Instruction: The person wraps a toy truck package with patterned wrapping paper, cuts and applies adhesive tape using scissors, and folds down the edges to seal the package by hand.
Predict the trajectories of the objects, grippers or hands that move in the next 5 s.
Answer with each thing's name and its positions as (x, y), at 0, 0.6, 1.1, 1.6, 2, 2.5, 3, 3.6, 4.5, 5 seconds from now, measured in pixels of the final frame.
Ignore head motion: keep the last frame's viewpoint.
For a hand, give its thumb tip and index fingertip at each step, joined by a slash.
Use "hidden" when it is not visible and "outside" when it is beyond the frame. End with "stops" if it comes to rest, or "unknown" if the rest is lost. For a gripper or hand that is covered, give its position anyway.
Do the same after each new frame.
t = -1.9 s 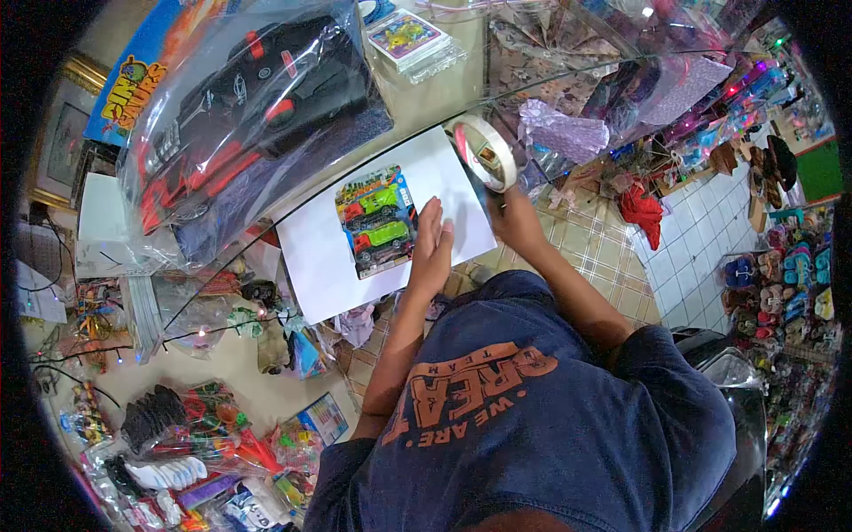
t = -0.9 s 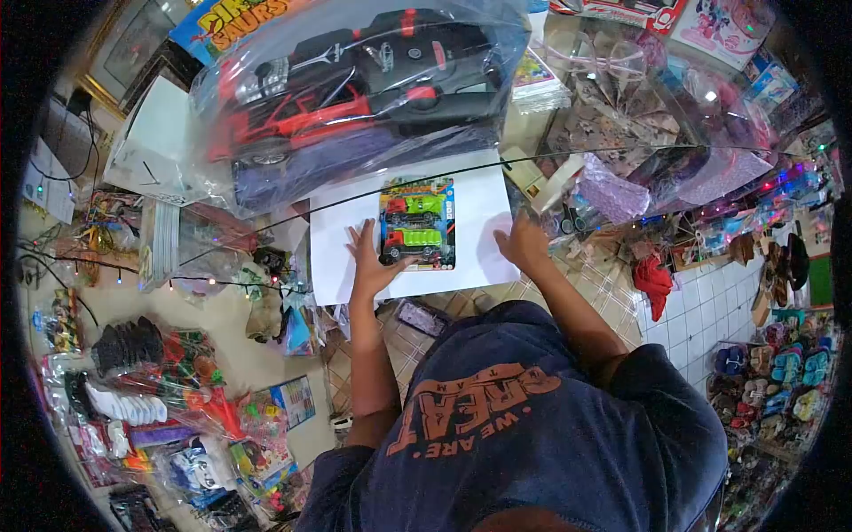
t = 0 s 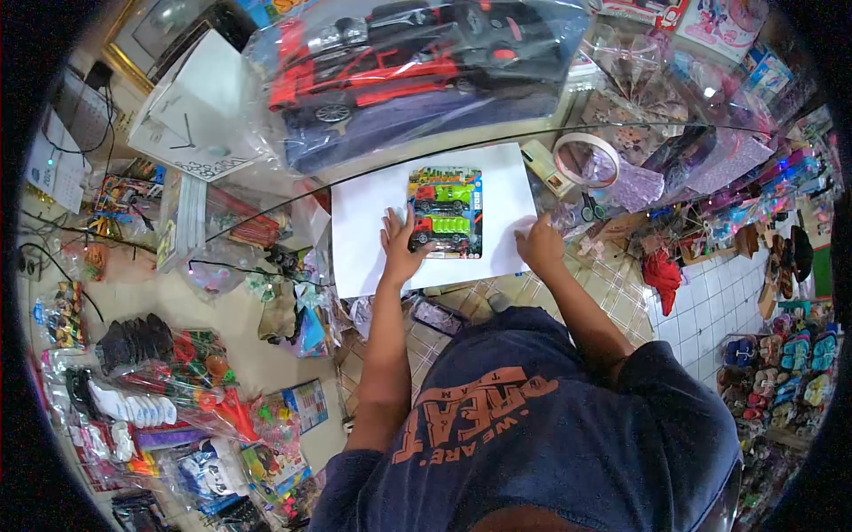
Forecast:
toy truck package: (445, 213) (437, 216) (437, 217) (418, 217) (416, 220) (416, 218) (413, 201) (421, 197) (446, 229) (456, 245)
floral wrapping paper: (435, 219) (433, 219) (417, 226) (404, 226) (405, 228) (417, 225) (419, 223) (427, 224) (433, 231) (442, 241)
left hand: (436, 247)/(409, 206) (436, 248)/(413, 222) (434, 253)/(417, 225) (434, 251)/(416, 222) (432, 249)/(416, 222) (417, 231)/(415, 223) (437, 220)/(414, 219) (441, 222)/(420, 219) (375, 237)/(327, 230) (373, 220)/(361, 204)
right hand: (517, 237)/(542, 224) (519, 219)/(525, 222) (488, 219)/(497, 218) (442, 230)/(447, 227) (439, 228)/(445, 235) (450, 258)/(440, 236) (456, 239)/(447, 229) (460, 206)/(465, 209) (485, 221)/(476, 191) (506, 231)/(483, 194)

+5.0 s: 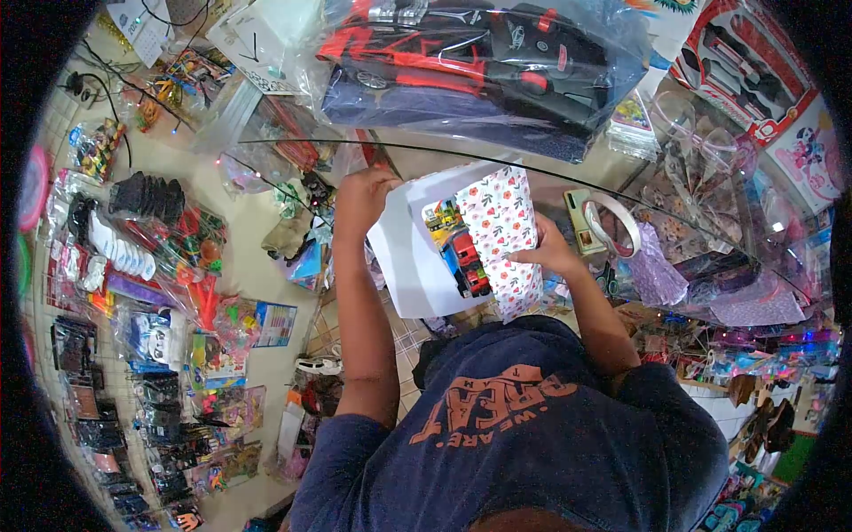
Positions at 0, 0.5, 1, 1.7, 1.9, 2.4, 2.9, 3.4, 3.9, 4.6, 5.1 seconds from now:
toy truck package: (459, 250) (459, 267) (461, 284) (469, 293) (470, 283) (473, 274) (480, 268) (488, 251) (489, 235) hidden hidden
floral wrapping paper: (455, 241) (468, 248) (479, 254) (484, 253) (482, 252) (480, 250) (478, 249) (472, 247) (470, 242) (492, 233) (484, 232)
left hand: (397, 191)/(393, 172) (433, 191)/(434, 180) (461, 190)/(459, 184) (445, 200)/(445, 195) (438, 205)/(438, 200) (425, 216)/(430, 211) (417, 212)/(418, 211) (387, 235)/(390, 233) (398, 240)/(392, 228) (459, 225)/(460, 221) (462, 236)/(476, 206)
right hand: (511, 260)/(509, 216) (513, 272)/(505, 228) (514, 281)/(502, 233) (520, 283)/(503, 235) (523, 275)/(507, 228) (529, 272)/(513, 222) (531, 264)/(519, 215) (539, 254)/(536, 208) (535, 240)/(534, 202) (500, 235)/(514, 208) (488, 236)/(505, 213)

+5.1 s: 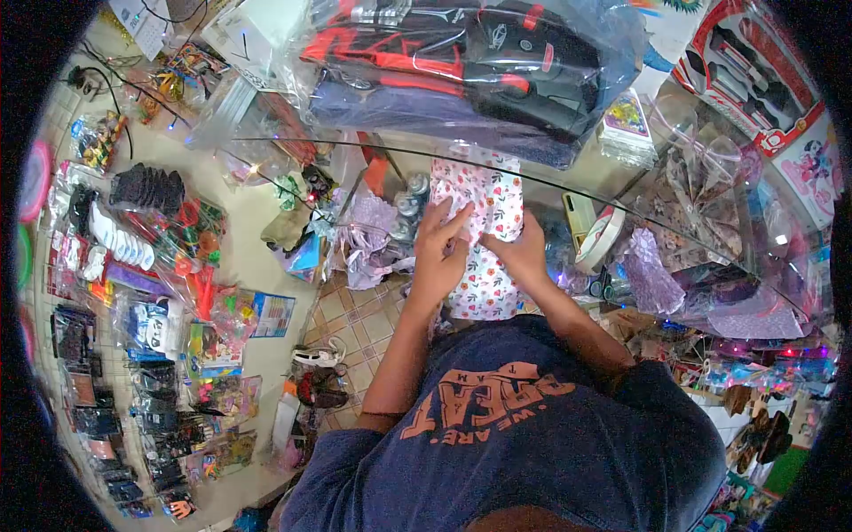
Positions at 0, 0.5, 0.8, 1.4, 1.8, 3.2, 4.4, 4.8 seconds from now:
floral wrapping paper: (477, 233) (469, 235) (462, 230) (432, 224) (425, 225) (451, 247) (463, 218) (468, 221)
left hand: (454, 236)/(469, 206) (464, 245)/(427, 200) (462, 240)/(431, 201) (429, 240)/(403, 202) (399, 248)/(396, 220) (426, 290)/(431, 253) (455, 243)/(463, 214) (452, 241)/(463, 219)
right hand: (481, 237)/(500, 214) (481, 232)/(497, 209) (474, 229)/(487, 206) (440, 224)/(460, 210) (442, 232)/(459, 201) (455, 268)/(464, 260) (493, 236)/(501, 217) (640, 257)/(653, 237)

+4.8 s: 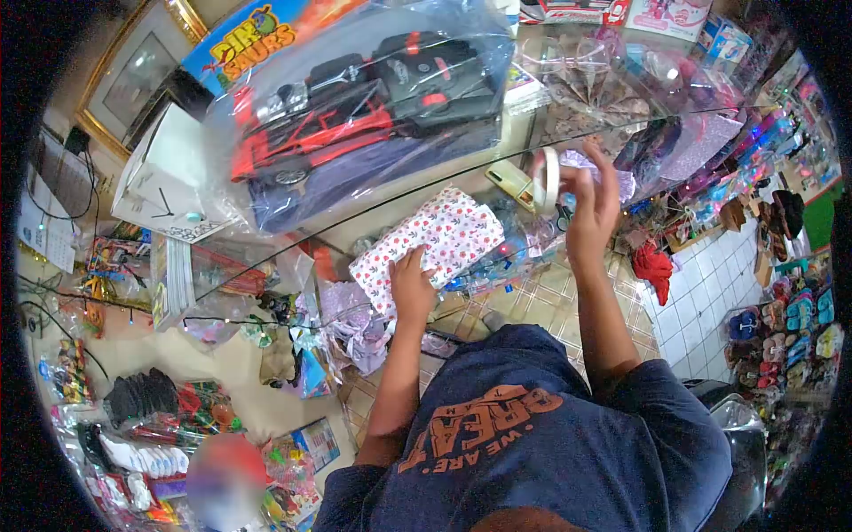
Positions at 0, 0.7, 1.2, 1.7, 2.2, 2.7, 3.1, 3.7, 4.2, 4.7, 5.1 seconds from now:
roll of adhesive tape: (546, 181) (564, 210) (565, 200) (544, 255) (517, 224) (454, 258) (456, 249) (457, 249) (457, 249) (469, 255) (523, 212)
left hand: (426, 272)/(423, 248) (428, 271)/(424, 249) (429, 267)/(421, 246) (443, 278)/(431, 252) (434, 268)/(427, 248) (416, 252)/(417, 244) (421, 258)/(420, 249) (410, 264)/(420, 253) (403, 260)/(408, 241) (435, 266)/(421, 251) (436, 263)/(429, 256)
right hand: (583, 169)/(580, 149) (572, 157)/(544, 170) (584, 137)/(555, 145) (543, 202)/(523, 224) (499, 223)/(514, 214) (441, 280)/(441, 247) (443, 271)/(445, 242) (441, 261)/(443, 250) (443, 255)/(446, 256) (458, 251)/(452, 252) (531, 182)/(507, 205)

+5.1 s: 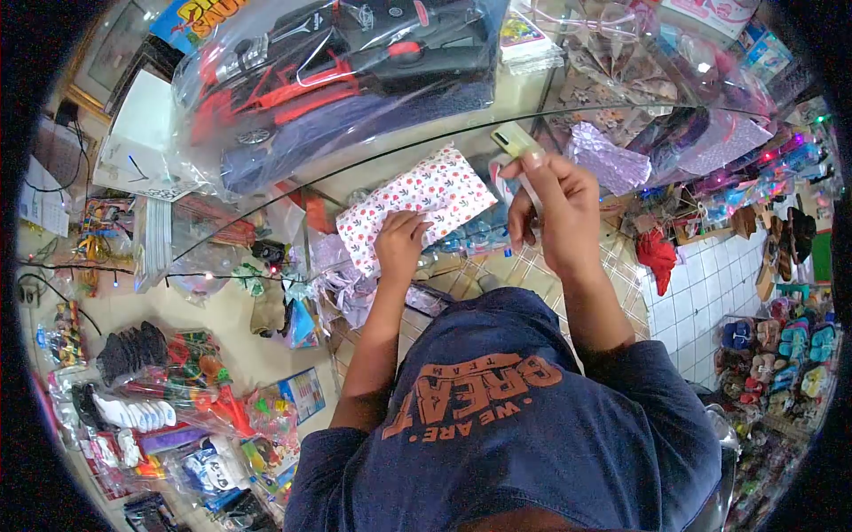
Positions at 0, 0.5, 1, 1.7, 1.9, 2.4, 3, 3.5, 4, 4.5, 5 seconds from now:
roll of adhesive tape: (516, 186) (514, 208) (494, 240) (480, 255) (480, 256) (473, 258) (461, 258) (450, 253) stops
left hand: (428, 225)/(421, 217) (424, 221)/(421, 222) (424, 229)/(424, 216) (419, 229)/(418, 216) (419, 231)/(417, 219) (409, 235)/(414, 221) (406, 239)/(415, 227) stops
right hand: (530, 153)/(501, 176) (511, 186)/(495, 207) (486, 217)/(480, 235) (469, 231)/(464, 245) (469, 231)/(463, 246) (462, 235)/(457, 247) (448, 236)/(442, 246) (432, 231)/(429, 240) (426, 227)/(428, 240) (425, 219)/(425, 236) (428, 219)/(427, 238)

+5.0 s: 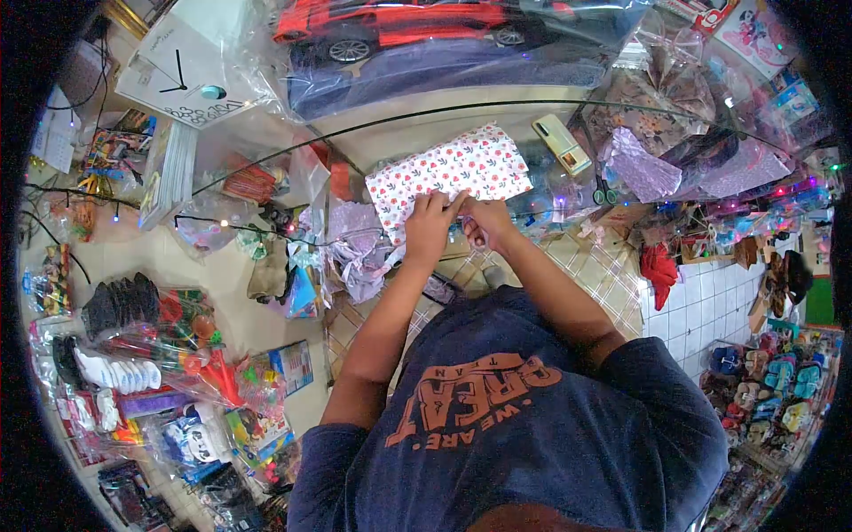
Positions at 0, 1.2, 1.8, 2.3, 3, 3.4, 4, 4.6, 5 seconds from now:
left hand: (444, 216)/(465, 192) (449, 213)/(461, 193) (447, 216)/(461, 194) (446, 214)/(462, 194) (465, 207)/(461, 194) (464, 204)/(460, 195) (466, 229)/(448, 224) (467, 230)/(457, 221) (472, 230)/(466, 222)
right hand: (463, 195)/(460, 215) (462, 207)/(468, 222) (469, 212)/(465, 228) (475, 219)/(474, 235) (469, 215)/(473, 237) (468, 216)/(474, 240) (475, 232)/(478, 243) (510, 226)/(509, 230) (600, 194)/(608, 194)

